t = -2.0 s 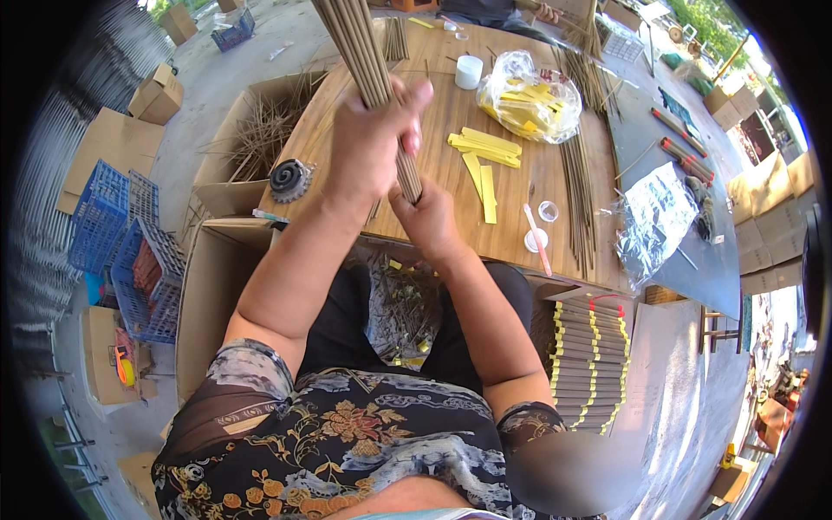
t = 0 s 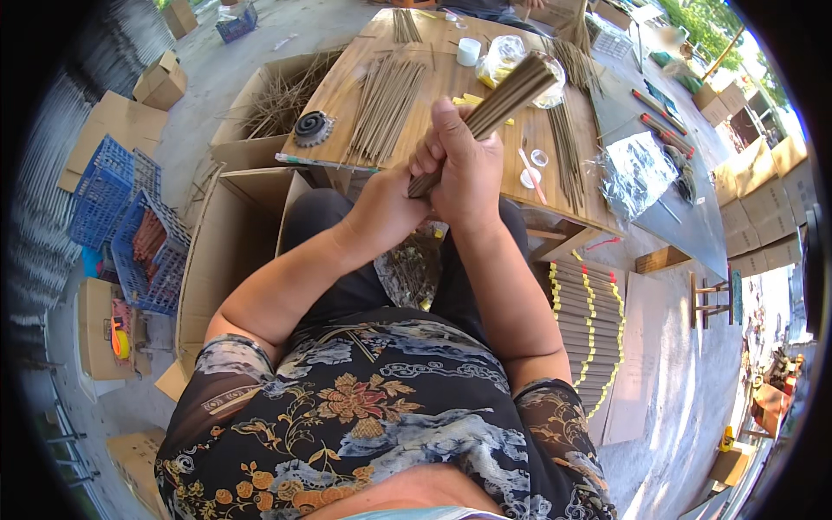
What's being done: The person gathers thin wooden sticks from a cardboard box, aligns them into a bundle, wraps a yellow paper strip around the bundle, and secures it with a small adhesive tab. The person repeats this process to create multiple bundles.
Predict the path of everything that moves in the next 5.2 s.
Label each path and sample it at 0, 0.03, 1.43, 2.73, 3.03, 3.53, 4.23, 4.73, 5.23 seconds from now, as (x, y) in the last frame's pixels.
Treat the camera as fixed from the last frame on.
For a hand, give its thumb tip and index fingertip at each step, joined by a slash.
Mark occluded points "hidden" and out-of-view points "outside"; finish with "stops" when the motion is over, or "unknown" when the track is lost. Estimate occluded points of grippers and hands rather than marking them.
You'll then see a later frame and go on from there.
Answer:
bundle of thin brown sticks: (455, 143) (456, 144) (401, 196) (354, 131) (351, 126) (359, 122) (352, 133) (357, 122) (355, 166)
yellow paper strip: (489, 146) (489, 146) (489, 146) (489, 134) (480, 108) (385, 133) (396, 138) (396, 149) (418, 181)
left hand: (443, 200)/(441, 181) (443, 207)/(443, 189) (383, 201)/(393, 231) (344, 83)/(359, 99) (348, 85)/(365, 103) (349, 89)/(371, 106) (341, 88)/(362, 109) (355, 93)/(370, 114) (364, 132)/(377, 158)
right hand: (450, 99)/(453, 131) (450, 100)/(452, 132) (424, 122)/(423, 149) (500, 148)/(505, 152) (495, 125)/(499, 131) (415, 164)/(419, 162) (417, 168)/(423, 166) (390, 170)/(400, 147) (417, 198)/(409, 204)

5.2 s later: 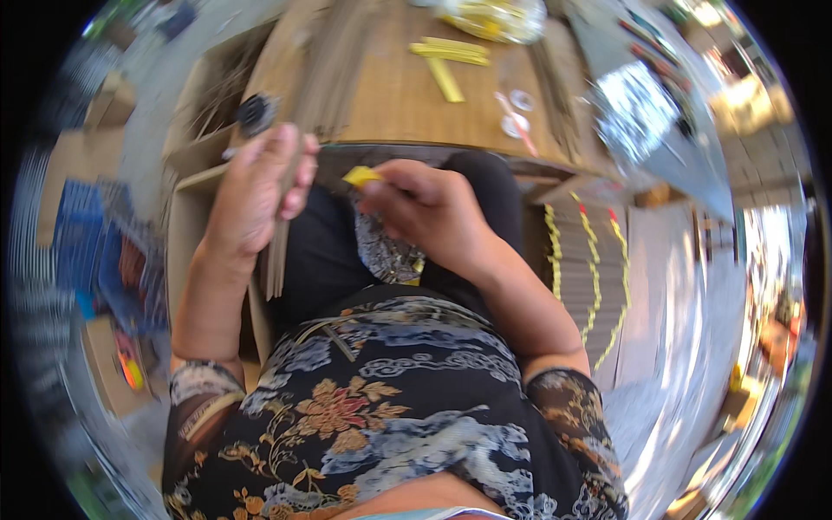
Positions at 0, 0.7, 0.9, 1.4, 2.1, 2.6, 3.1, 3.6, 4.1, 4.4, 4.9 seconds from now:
bundle of thin brown sticks: (289, 169) (321, 216) (321, 216) (321, 219) (324, 214) (327, 207) (332, 238) (357, 244) (349, 229) stops
yellow paper strip: (363, 177) (322, 219) (319, 219) (324, 218) (326, 216) (305, 196) (314, 228) (330, 228) (319, 220) (331, 228) (330, 246)
left hand: (288, 126)/(315, 149) (316, 216)/(345, 234) (309, 219)/(342, 232) (304, 219)/(343, 248) (303, 215)/(337, 235) (307, 225)/(319, 186) (316, 246)/(308, 177) (329, 241)/(373, 237) (331, 231)/(361, 257) (337, 237)/(358, 223) (341, 249)/(348, 213)
right hand: (370, 191)/(364, 198) (321, 222)/(336, 246) (318, 225)/(337, 253) (321, 230)/(343, 255) (329, 224)/(361, 215) (330, 230)/(342, 233) (334, 263)/(320, 239) (356, 284)/(342, 246) (342, 232)/(346, 213) (345, 226)/(352, 210) (341, 230)/(352, 207)

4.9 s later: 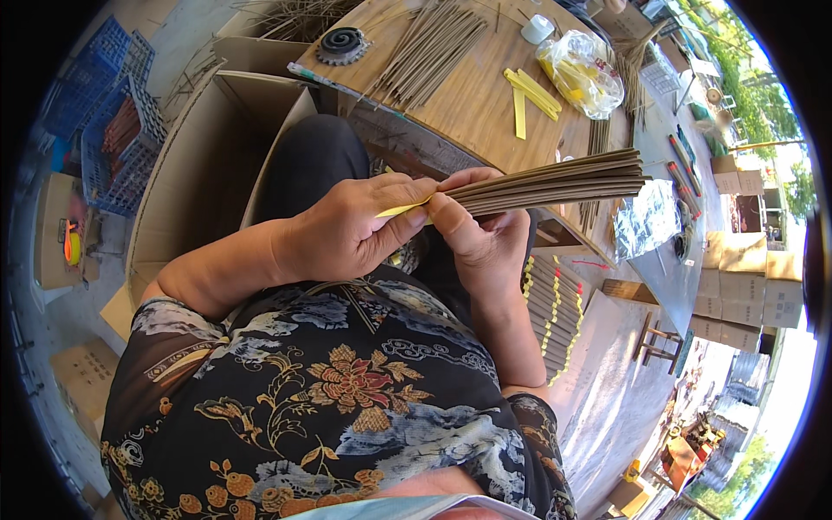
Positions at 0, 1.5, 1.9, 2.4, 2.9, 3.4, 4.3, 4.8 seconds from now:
bundle of thin brown sticks: (445, 204) (439, 160) (437, 165) (447, 173) (453, 156) (486, 146) (522, 115) (520, 119)
yellow paper strip: (406, 209) (436, 187) (425, 174) (434, 181) (439, 170) (456, 180) (516, 134) (515, 138)
flat white glue spatula: (565, 186) (565, 186) (565, 186) (565, 186) (565, 186) (565, 186) (578, 174) (568, 193)
left hand: (421, 218)/(445, 190) (415, 183)/(442, 137) (417, 196)/(448, 138) (427, 191)/(458, 170) (438, 151)/(443, 185) (457, 157)/(463, 173) (514, 116)/(516, 136) (513, 120)/(517, 141)
right hand: (435, 201)/(445, 186) (429, 178)/(437, 156) (430, 188)/(432, 159) (433, 208)/(446, 172) (455, 175)/(474, 133) (515, 104)/(487, 121) (574, 200)/(569, 203) (577, 209)/(573, 211)

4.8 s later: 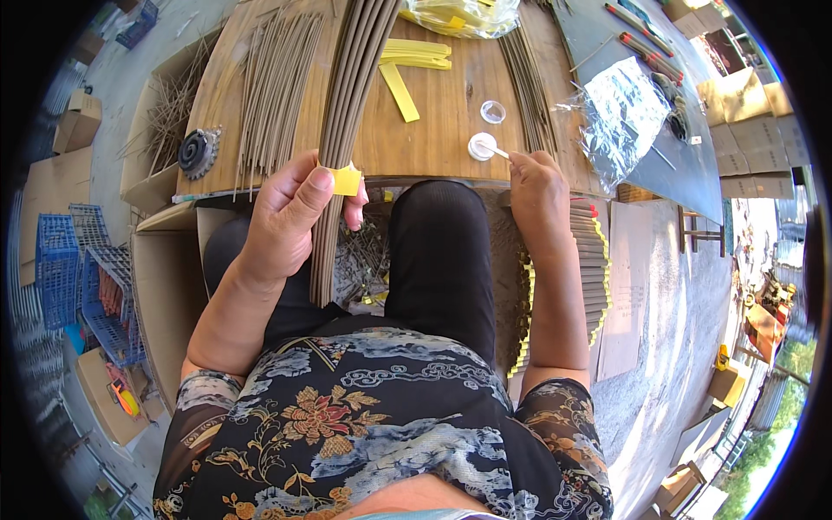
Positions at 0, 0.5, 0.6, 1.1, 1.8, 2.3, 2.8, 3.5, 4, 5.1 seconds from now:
bundle of thin brown sticks: (335, 153) (330, 149) (325, 149) (294, 156) (217, 220) (200, 233) (197, 222) (256, 194) (246, 206) (245, 177)
yellow paper strip: (343, 181) (338, 177) (335, 176) (302, 180) (224, 253) (207, 259) (208, 243) (265, 226) (261, 235) (254, 194)
flat white glue spatula: (499, 152) (502, 152) (504, 155) (525, 147) (285, 240) (276, 262) (456, 149) (336, 240) (308, 300) (498, 153)
left hand: (320, 170)/(355, 176) (312, 166)/(350, 172) (309, 167)/(347, 171) (270, 167)/(324, 166) (194, 240)/(253, 231) (177, 248)/(235, 241) (169, 236)/(237, 224) (226, 212)/(297, 210) (220, 222)/(289, 219) (212, 188)/(280, 175)
right hand: (519, 167)/(518, 170) (528, 166)/(526, 163) (533, 168)/(531, 166) (556, 184)/(547, 178) (370, 240)/(352, 237) (364, 255)/(347, 248) (508, 196)/(501, 178) (429, 235)/(404, 226) (411, 267)/(387, 262) (514, 178)/(518, 166)

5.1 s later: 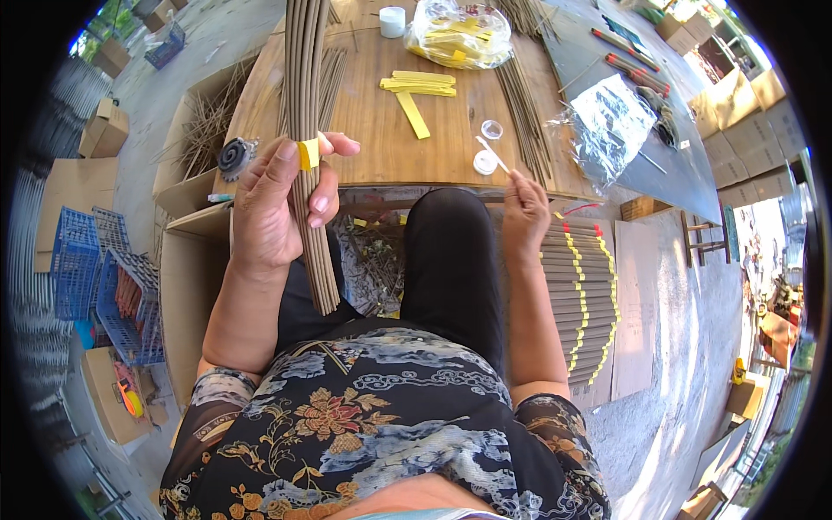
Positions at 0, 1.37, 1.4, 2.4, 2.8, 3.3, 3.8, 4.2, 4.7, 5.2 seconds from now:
bundle of thin brown sticks: (304, 140) (287, 150) (287, 150) (263, 149) (313, 146) (316, 188) (392, 176) (405, 167) (374, 177) (276, 228)
yellow paper strip: (308, 153) (273, 174) (273, 175) (270, 165) (312, 181) (325, 227) (383, 205) (393, 193) (367, 210) hidden
left hand: (279, 143)/(329, 144) (297, 166)/(309, 164) (299, 164)/(309, 165) (303, 149)/(286, 145) (358, 179)/(300, 105) (139, 178)/(230, 72) (361, 179)/(367, 208) (351, 175)/(364, 199) (340, 192)/(348, 197) (210, 119)/(231, 98)
right hand: (512, 182)/(515, 172) (302, 263)/(312, 242) (302, 261)/(313, 241) (318, 238)/(343, 186) (276, 147)/(288, 135) (289, 185)/(297, 184) (384, 147)/(379, 157) (405, 140)/(391, 147) (358, 159)/(352, 168) (258, 245)/(278, 212)

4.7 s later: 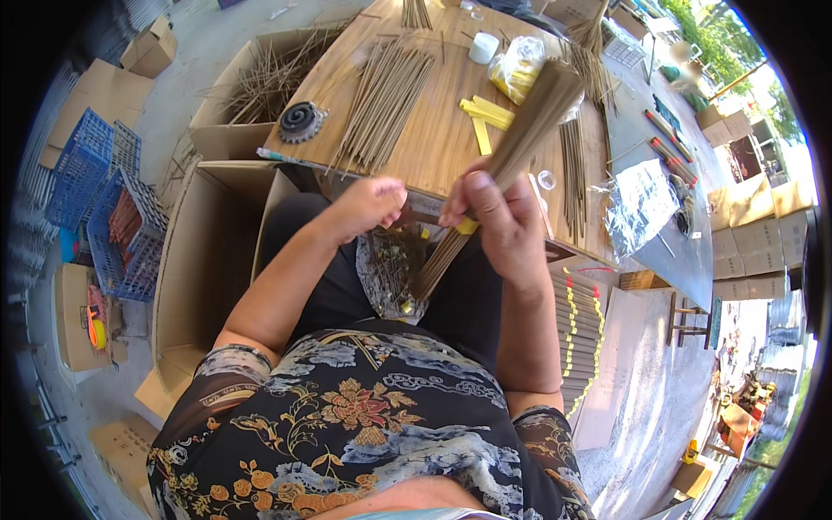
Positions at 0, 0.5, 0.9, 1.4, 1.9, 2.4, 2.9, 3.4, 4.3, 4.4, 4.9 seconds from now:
bundle of thin brown sticks: (484, 198) (382, 210) (375, 222) (380, 213) (381, 230) (377, 220) (374, 222) (373, 226) (371, 228) (371, 224) (380, 221)
yellow paper strip: (467, 224) hidden hidden hidden hidden hidden hidden (393, 283) hidden hidden hidden
left hand: (408, 193)/(408, 199) (372, 75)/(391, 66) (356, 70)/(377, 66) (360, 63)/(387, 67) (357, 55)/(383, 62) (340, 59)/(371, 57) (344, 58)/(375, 51) (349, 76)/(408, 62) (369, 100)/(398, 80) (366, 96)/(399, 69) (381, 113)/(397, 81)
right hand: (477, 177)/(464, 181) (352, 220)/(371, 194) (341, 227)/(356, 238) (349, 205)/(365, 208) (346, 229)/(354, 241) (343, 227)/(356, 226) (348, 243)/(347, 212) (334, 229)/(352, 233) (340, 226)/(343, 210) (342, 221)/(348, 199) (354, 217)/(356, 203)

